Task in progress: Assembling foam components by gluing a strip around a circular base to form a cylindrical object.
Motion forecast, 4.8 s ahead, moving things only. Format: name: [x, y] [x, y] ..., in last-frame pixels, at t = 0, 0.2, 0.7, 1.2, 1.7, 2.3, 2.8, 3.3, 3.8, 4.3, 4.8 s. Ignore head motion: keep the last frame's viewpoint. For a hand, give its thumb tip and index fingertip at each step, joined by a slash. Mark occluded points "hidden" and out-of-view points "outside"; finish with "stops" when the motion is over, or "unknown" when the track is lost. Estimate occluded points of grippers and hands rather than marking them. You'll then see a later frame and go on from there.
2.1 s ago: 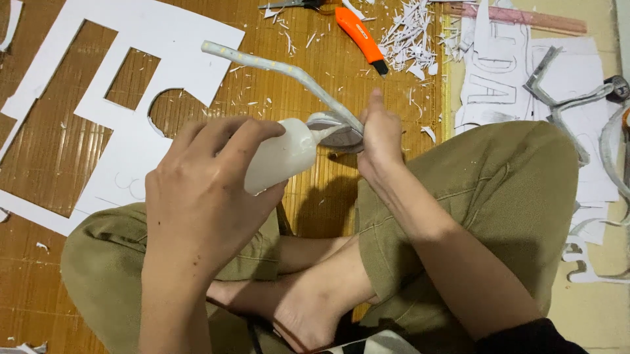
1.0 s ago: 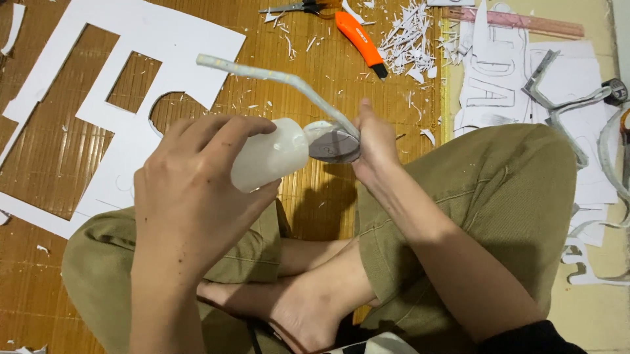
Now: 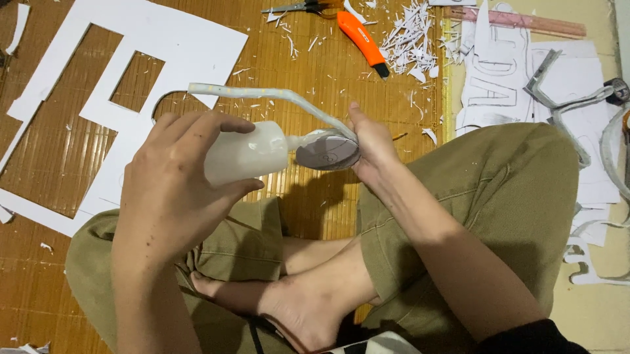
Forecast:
translucent glue bottle: [246, 153] [244, 152] [243, 152] [195, 131] [164, 141] [181, 132] stops
round foam base with rim strip: [328, 150] [328, 150] [329, 149] [332, 141] [343, 132] [346, 128] [327, 147] [325, 158] [308, 135] [321, 141] [317, 160]
left hand: [251, 192]/[244, 129] [250, 191]/[241, 130] [250, 191]/[241, 130] [218, 174]/[173, 100] [192, 143]/[141, 136] [108, 156]/outside [316, 177]/[304, 162] [313, 182]/[316, 166] [309, 167]/[298, 166] [327, 175]/[324, 154] [301, 193]/[301, 156]
right hand: [357, 106]/[345, 124] [358, 105]/[348, 124] [360, 104]/[351, 124] [371, 99]/[361, 116] [402, 77]/[378, 129] [393, 109]/[376, 155] [386, 104]/[370, 157] [373, 101]/[366, 159] [343, 130]/[329, 157] [346, 122]/[356, 167] [347, 121]/[361, 172]

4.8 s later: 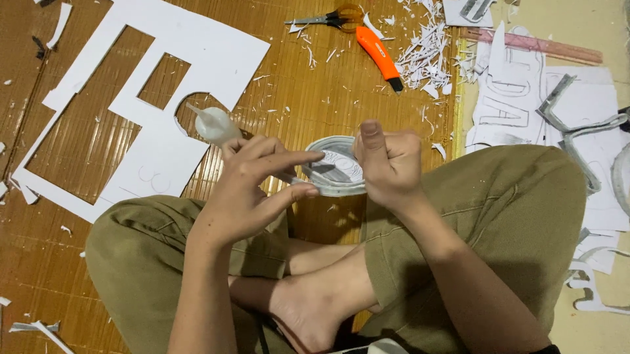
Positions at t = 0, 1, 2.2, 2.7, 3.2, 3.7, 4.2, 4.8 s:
round foam base with rim strip: [337, 165] [338, 158] [343, 190] [337, 181] [338, 163] [350, 172] [345, 172] [335, 149]
left hand: [319, 195]/[321, 161] [345, 195]/[343, 182] [307, 221]/[315, 202] [310, 211]/[309, 196] [337, 204]/[325, 190] [334, 226]/[337, 196] [332, 222]/[332, 202] [341, 201]/[342, 183]
right hand: [369, 130]/[378, 180] [372, 160]/[373, 189] [412, 174]/[392, 218] [399, 142]/[375, 186] [384, 163]/[369, 195] [402, 168]/[391, 201] [391, 158]/[382, 195] [362, 152]/[358, 179]

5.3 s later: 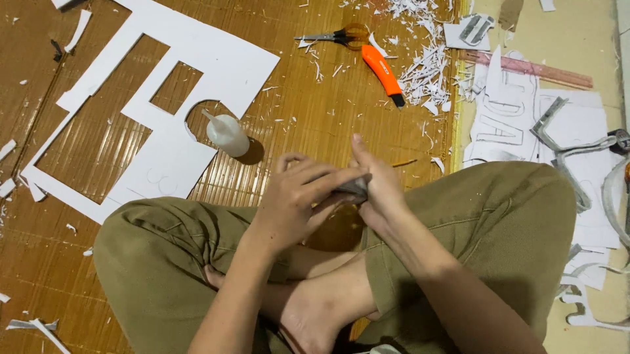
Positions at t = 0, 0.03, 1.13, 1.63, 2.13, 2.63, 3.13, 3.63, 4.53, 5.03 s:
translucent glue bottle: [227, 135] [227, 135] [227, 135] [227, 135] [227, 135] [224, 137] [251, 159] [260, 157] [258, 158] [259, 148]
round foam base with rim strip: [351, 185] [351, 185] [338, 190] [332, 183] [327, 184] [328, 179] [333, 174] [332, 176] [332, 180] [329, 183]
left hand: [342, 203]/[359, 174] [339, 204]/[359, 171] [349, 182]/[349, 171] [347, 180]/[336, 164] [217, 145]/[167, 118] [240, 150]/[209, 132] [266, 174]/[261, 131] [262, 151]/[278, 132] [267, 161]/[278, 135] [270, 134]/[284, 132]
right hand: [360, 138]/[363, 169] [356, 139]/[362, 167] [342, 138]/[329, 179] [345, 137]/[344, 181] [349, 136]/[352, 172] [367, 130]/[355, 172] [377, 129]/[357, 169] [373, 129]/[349, 174] [367, 131]/[352, 172] [363, 133]/[348, 178]

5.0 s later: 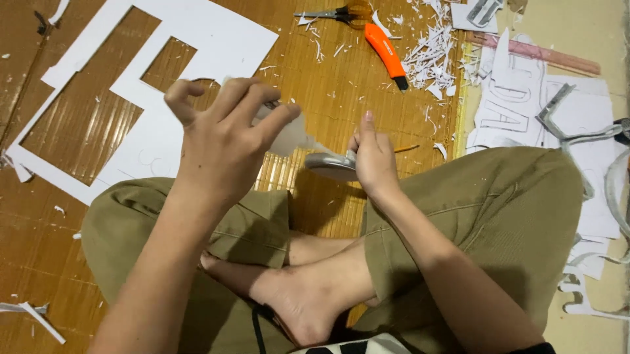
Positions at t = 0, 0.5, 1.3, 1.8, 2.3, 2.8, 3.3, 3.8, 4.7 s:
translucent glue bottle: [268, 120] [281, 101] [205, 115] [213, 118] stops
round foam base with rim strip: [333, 166] [333, 165] [333, 166] [340, 160] [350, 145] [349, 152] [335, 147] [329, 174] [330, 156]
left hand: [275, 112]/[291, 109] [287, 97]/[300, 102] [231, 128]/[193, 100] [240, 141]/[175, 116] [333, 200]/[341, 150] [339, 195]/[336, 185] [328, 171]/[328, 164] [309, 166]/[322, 167] [316, 170]/[318, 170]
right hand: [370, 116]/[352, 162] [373, 113]/[352, 157] [350, 121]/[358, 167] [350, 118]/[371, 169] [364, 135]/[362, 164] [346, 169]/[359, 188] [352, 122]/[344, 141] [326, 168]/[318, 158] [343, 137]/[332, 137]

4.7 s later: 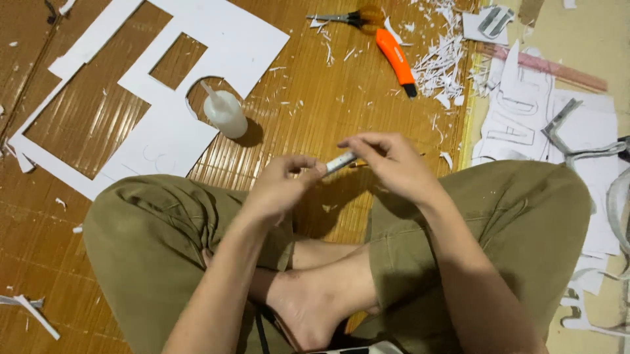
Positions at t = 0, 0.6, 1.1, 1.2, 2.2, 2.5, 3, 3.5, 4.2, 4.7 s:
round foam base with rim strip: [339, 162] [327, 126] [330, 119] [334, 121] [308, 195] [308, 187] [314, 143] [313, 155] [329, 138] [325, 147]
left hand: [324, 176]/[325, 176] [321, 163]/[319, 155] [323, 157]/[323, 155] [325, 160]/[324, 154] [299, 169]/[311, 167] [311, 166]/[316, 155] [285, 141]/[294, 133] [297, 145]/[300, 157] [306, 147]/[300, 130] [306, 159]/[300, 148]
right hand: [353, 144]/[341, 144] [339, 166]/[337, 156] [336, 157]/[333, 156] [333, 158]/[331, 154] [335, 200]/[337, 201] [340, 190]/[332, 192] [342, 163]/[334, 158] [341, 173]/[332, 167] [359, 134]/[345, 134] [344, 153]/[347, 144]

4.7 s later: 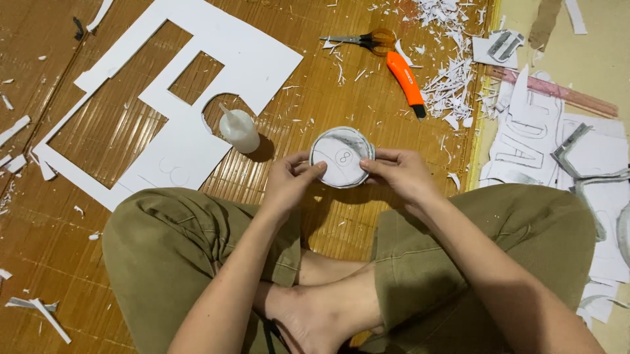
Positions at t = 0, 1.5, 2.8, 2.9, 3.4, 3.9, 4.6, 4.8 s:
round foam base with rim strip: [342, 157] [343, 159] [335, 180] [336, 180] [310, 150] [318, 163] [330, 175] [332, 182]
yellow pencil: [416, 175] [416, 175] [416, 175] [416, 175] [416, 175] [404, 157] [401, 136] [391, 132]
left hand: [323, 168]/[317, 157] [329, 174]/[319, 163] [333, 163]/[327, 174] [339, 173]/[327, 176] [296, 146]/[293, 143] [300, 144]/[298, 150] [300, 146]/[317, 156] [302, 150]/[324, 158]
right hand: [361, 164]/[364, 155] [360, 173]/[369, 151] [345, 180]/[351, 165] [346, 177]/[352, 166] [411, 131]/[404, 142] [399, 164]/[401, 167] [380, 141]/[393, 153] [384, 120]/[399, 114]

